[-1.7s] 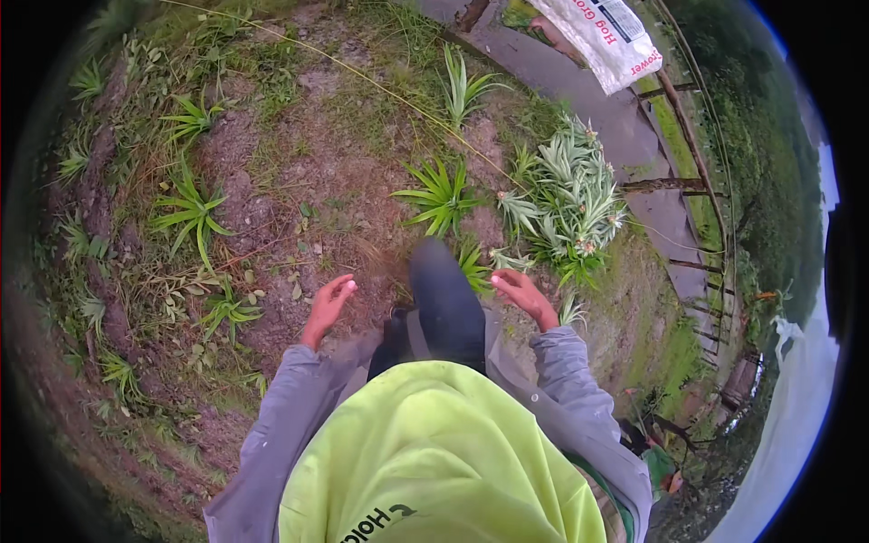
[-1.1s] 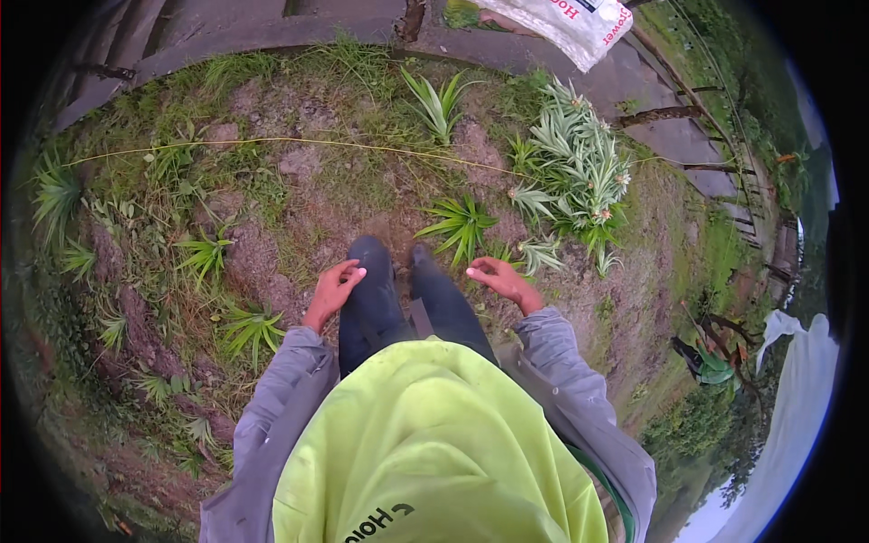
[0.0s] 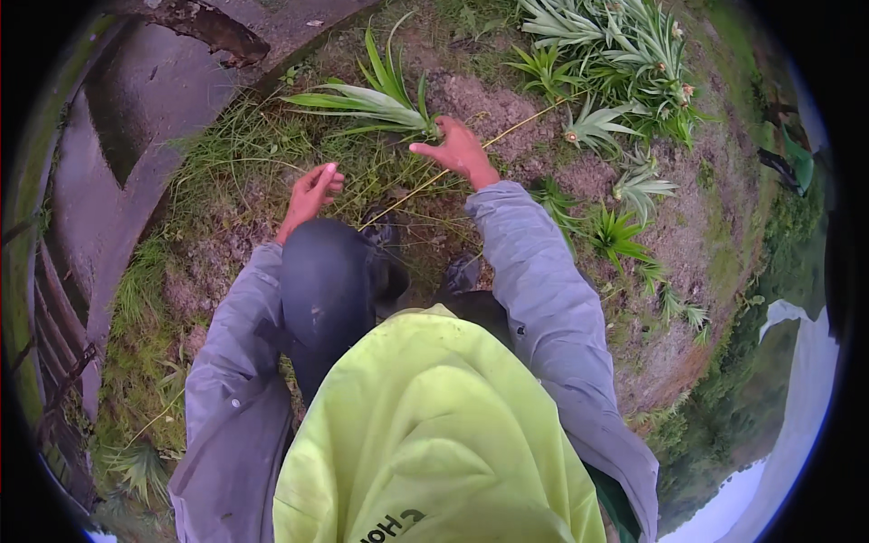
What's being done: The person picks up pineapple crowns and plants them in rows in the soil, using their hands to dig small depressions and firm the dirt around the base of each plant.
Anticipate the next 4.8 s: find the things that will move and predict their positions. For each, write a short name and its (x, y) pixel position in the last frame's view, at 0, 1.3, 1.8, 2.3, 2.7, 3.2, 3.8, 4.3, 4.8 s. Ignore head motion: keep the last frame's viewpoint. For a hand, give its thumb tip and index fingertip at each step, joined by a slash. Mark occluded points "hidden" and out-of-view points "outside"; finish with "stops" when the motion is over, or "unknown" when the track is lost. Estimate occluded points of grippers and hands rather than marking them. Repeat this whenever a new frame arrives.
pineapple crown with long broad leaves: (387, 106) (421, 87) (383, 87) (364, 85) (393, 92) (420, 108) (410, 108) (415, 106) (403, 113)
left hand: (332, 168)/(336, 167) (394, 127)/(377, 104) (398, 119)/(384, 94) (384, 106)/(367, 90) (410, 119)/(397, 104) (422, 137)/(417, 121) (416, 135)/(412, 117) (418, 140)/(410, 105) (417, 137)/(415, 114)
right hand: (412, 152)/(439, 121) (432, 96)/(431, 94) (395, 108)/(393, 104) (420, 106)/(426, 103) (425, 157)/(428, 157) (421, 151)/(443, 130) (407, 135)/(435, 107) (409, 135)/(432, 104) (403, 143)/(426, 105)

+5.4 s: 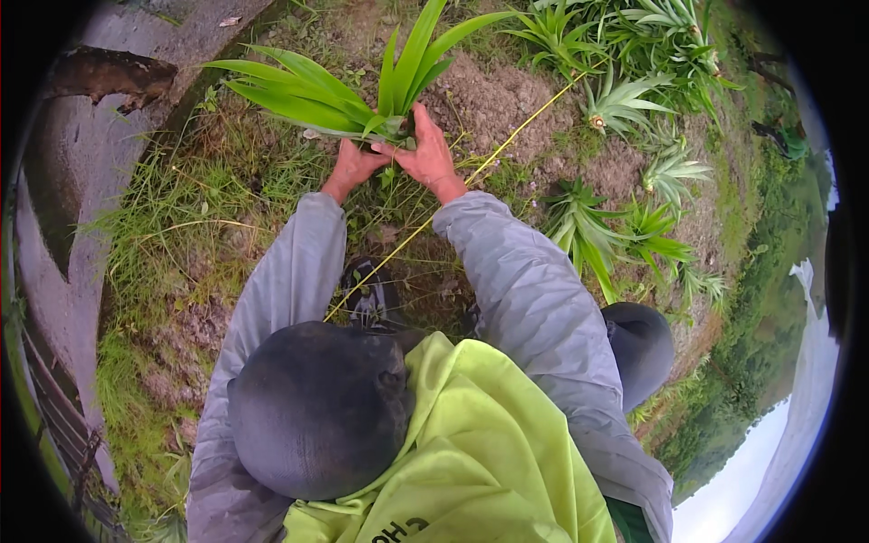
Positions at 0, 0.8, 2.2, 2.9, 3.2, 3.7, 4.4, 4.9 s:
pineapple crown with long broad leaves: (376, 109) (372, 120) (369, 140) (380, 142) (386, 140) (388, 139) (382, 139) (382, 145)
left hand: (395, 151)/(389, 118) (398, 150)/(385, 124) (384, 153)/(378, 135) (388, 148)/(391, 128) (391, 152)/(390, 129) (372, 137)/(385, 128) (361, 141)/(379, 126) (360, 154)/(375, 138)
right hand: (375, 148)/(405, 102) (366, 161)/(390, 111) (397, 94)/(381, 73) (373, 132)/(369, 132) (442, 118)/(448, 80) (406, 101)/(402, 78) (371, 134)/(359, 131) (459, 92)/(472, 77)

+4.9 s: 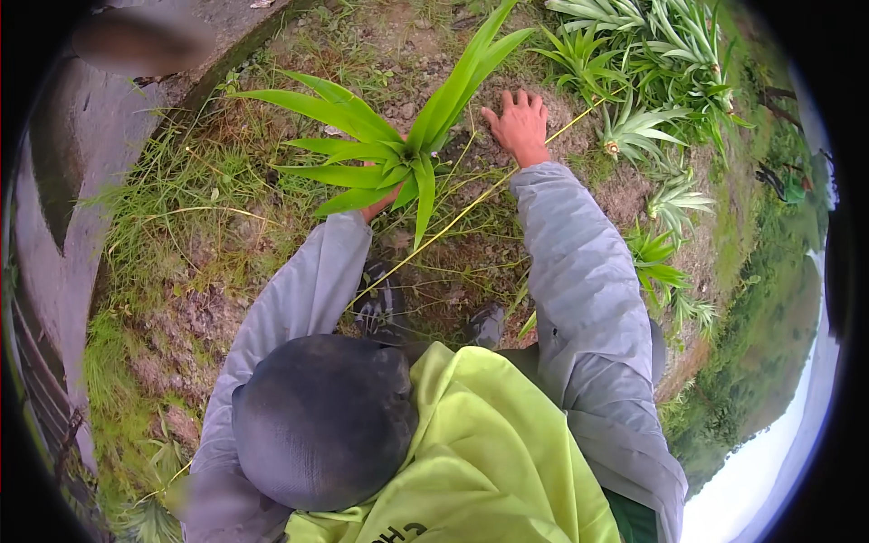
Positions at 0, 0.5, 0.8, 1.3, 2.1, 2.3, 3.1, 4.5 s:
left hand: (381, 153)/(397, 139) (407, 155)/(413, 139) (401, 160)/(405, 141) (400, 161)/(404, 142) (395, 171)/(404, 156) (393, 170)/(402, 156) (406, 171)/(409, 156) (418, 164)/(411, 158)
right hand: (485, 104)/(499, 90) (447, 151)/(458, 138) (515, 120)/(549, 86) (522, 129)/(555, 99) (512, 139)/(542, 108) (509, 144)/(533, 113) (468, 164)/(472, 122) (443, 166)/(439, 148)

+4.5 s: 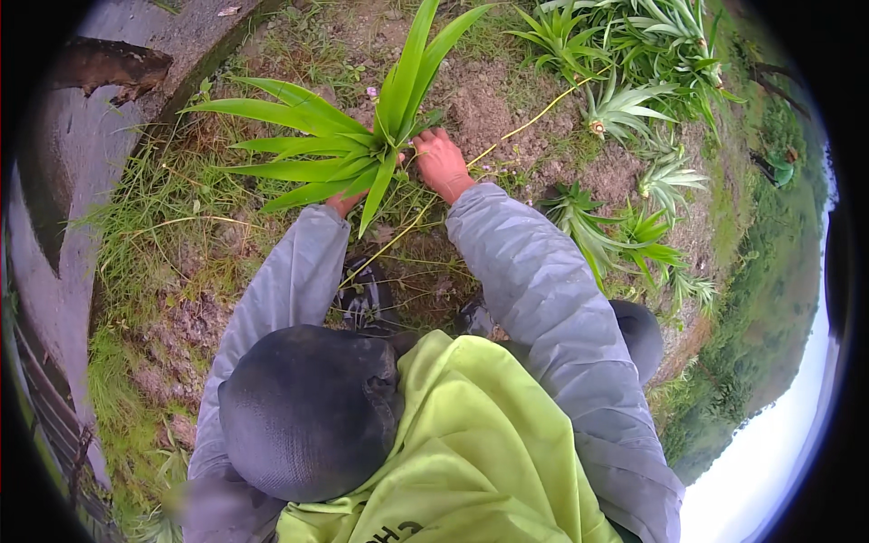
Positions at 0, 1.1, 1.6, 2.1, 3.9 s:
pineapple crown with long broad leaves: (373, 140) (355, 137) (342, 115) (350, 123) (385, 129)
gray-brown clod of soil: hidden hidden hidden (444, 136) (389, 188)
left hand: (396, 157)/(389, 151) (388, 156)/(385, 145) (380, 148)/(365, 128) (379, 149)/(371, 136) (395, 157)/(406, 149)
right hand: (422, 157)/(418, 138) (452, 145)/(487, 108) (443, 142)/(467, 122) (453, 120)/(474, 113) (370, 199)/(404, 169)

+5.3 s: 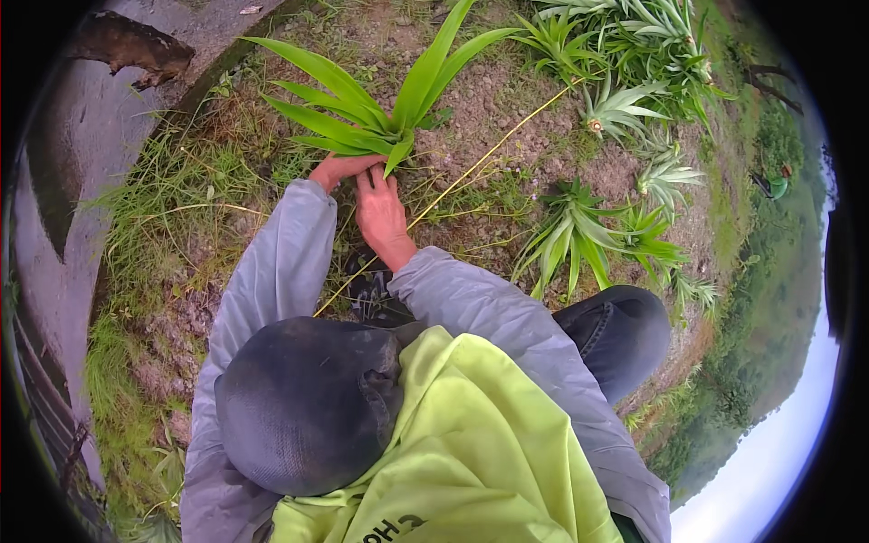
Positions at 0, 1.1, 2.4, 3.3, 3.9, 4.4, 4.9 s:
pineapple crown with long broad leaves: (387, 125) (394, 118) (390, 121) (387, 123) (399, 117) (451, 123) (451, 123)
left hand: (393, 159)/(395, 148) (408, 152)/(405, 134) (376, 155)/(375, 136) (356, 157)/(359, 140) (366, 149)/(361, 127) (441, 192)/(429, 145) (550, 192)/(575, 145)
right hand: (363, 197)/(363, 167) (360, 172)/(363, 164) (432, 153)/(438, 131) (412, 162)/(416, 149) (544, 151)/(546, 113) (587, 264)/(614, 247) (614, 242)/(615, 242)

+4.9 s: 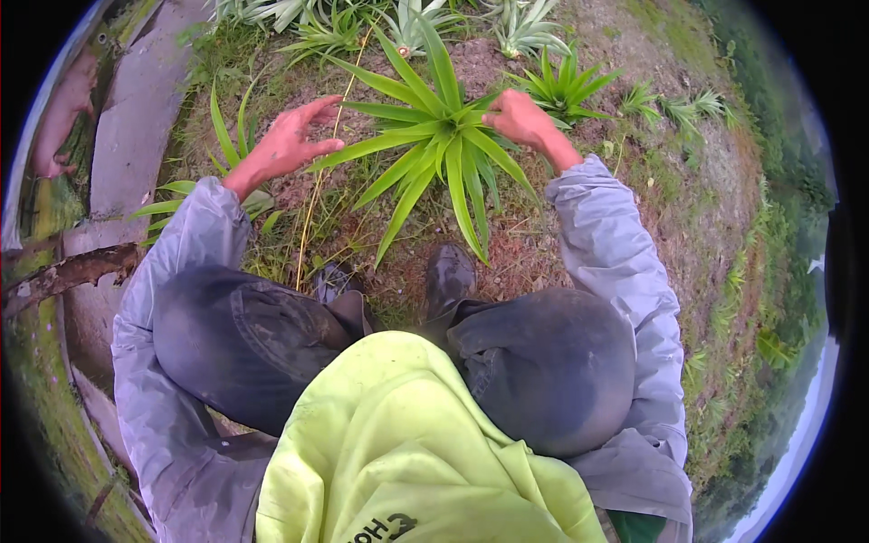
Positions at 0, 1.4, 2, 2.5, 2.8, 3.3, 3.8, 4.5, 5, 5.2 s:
large bushy pineapple crown: (445, 132) (309, 42) (341, 49) (344, 42) (339, 55) (337, 59) (344, 52) (354, 48) (375, 50) (387, 41)
left hand: (341, 145)/(337, 95) (296, 63)/(282, 35) (328, 57)/(310, 49) (324, 48)/(305, 38) (322, 56)/(297, 51) (346, 62)/(309, 46) (352, 55)/(328, 39) (375, 71)/(347, 42) (409, 73)/(385, 39) (421, 53)/(398, 28)
right hand: (484, 118)/(493, 118) outside (437, 60)/(473, 45) (387, 94)/(386, 72) (378, 115)/(368, 95) (372, 96)/(368, 46) (378, 69)/(376, 25) (383, 64)/(371, 27) (392, 60)/(382, 42) (408, 56)/(397, 45)

